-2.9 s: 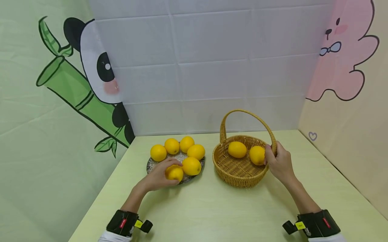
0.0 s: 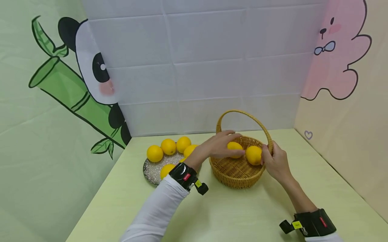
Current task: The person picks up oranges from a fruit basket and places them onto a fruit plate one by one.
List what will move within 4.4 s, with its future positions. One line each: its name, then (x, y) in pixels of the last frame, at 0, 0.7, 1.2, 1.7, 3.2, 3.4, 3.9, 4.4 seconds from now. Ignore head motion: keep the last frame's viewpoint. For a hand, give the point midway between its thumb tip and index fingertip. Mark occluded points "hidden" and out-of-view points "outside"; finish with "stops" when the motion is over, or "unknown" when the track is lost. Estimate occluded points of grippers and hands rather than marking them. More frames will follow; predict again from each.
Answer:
left hand: (237, 144) (239, 144) (239, 146) (238, 151) (232, 154) (231, 152) (228, 149) (227, 147)

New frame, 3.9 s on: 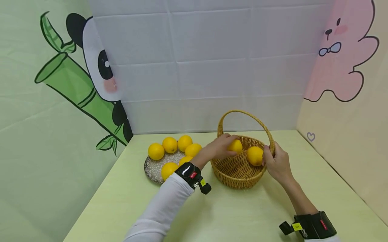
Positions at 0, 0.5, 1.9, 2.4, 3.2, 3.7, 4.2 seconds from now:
yellow-orange citrus fruit: (235, 146) (234, 143) (202, 145) (177, 143) (163, 153) (162, 158) (162, 160)
left hand: (232, 145) (231, 143) (198, 145) (175, 144) (161, 153) (159, 156) (161, 157)
right hand: (259, 151) (259, 149) (261, 143) stops

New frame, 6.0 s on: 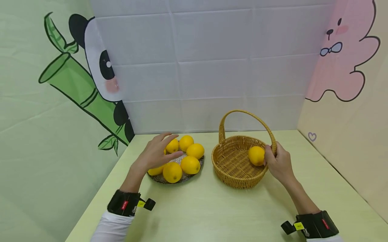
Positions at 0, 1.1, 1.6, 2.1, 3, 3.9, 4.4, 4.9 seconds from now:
left hand: (176, 144) (233, 153) (249, 148) (254, 149) (261, 157) (263, 160) (261, 161) (256, 160)

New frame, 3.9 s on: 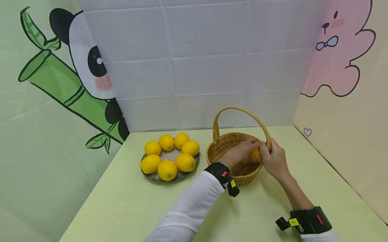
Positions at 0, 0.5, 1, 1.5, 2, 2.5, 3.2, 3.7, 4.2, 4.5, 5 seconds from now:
yellow-orange citrus fruit: (254, 154) (253, 154) (250, 152) (244, 149) (233, 149) (220, 148) (194, 146) (178, 141) (170, 143) (168, 145) (167, 148)
left hand: (256, 154) (254, 155) (250, 154) (244, 151) (232, 150) (222, 150) (196, 148) (180, 142) (171, 143) (169, 144) (168, 147)

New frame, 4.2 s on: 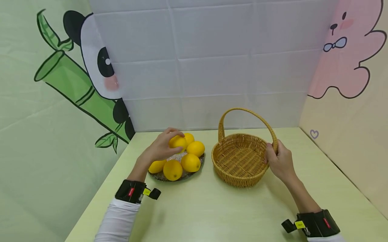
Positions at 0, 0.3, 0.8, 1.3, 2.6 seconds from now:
yellow-orange citrus fruit: (178, 143) (176, 145) (175, 148) (175, 150) (176, 152)
left hand: (178, 143) (176, 144) (175, 147) (176, 148) (178, 151)

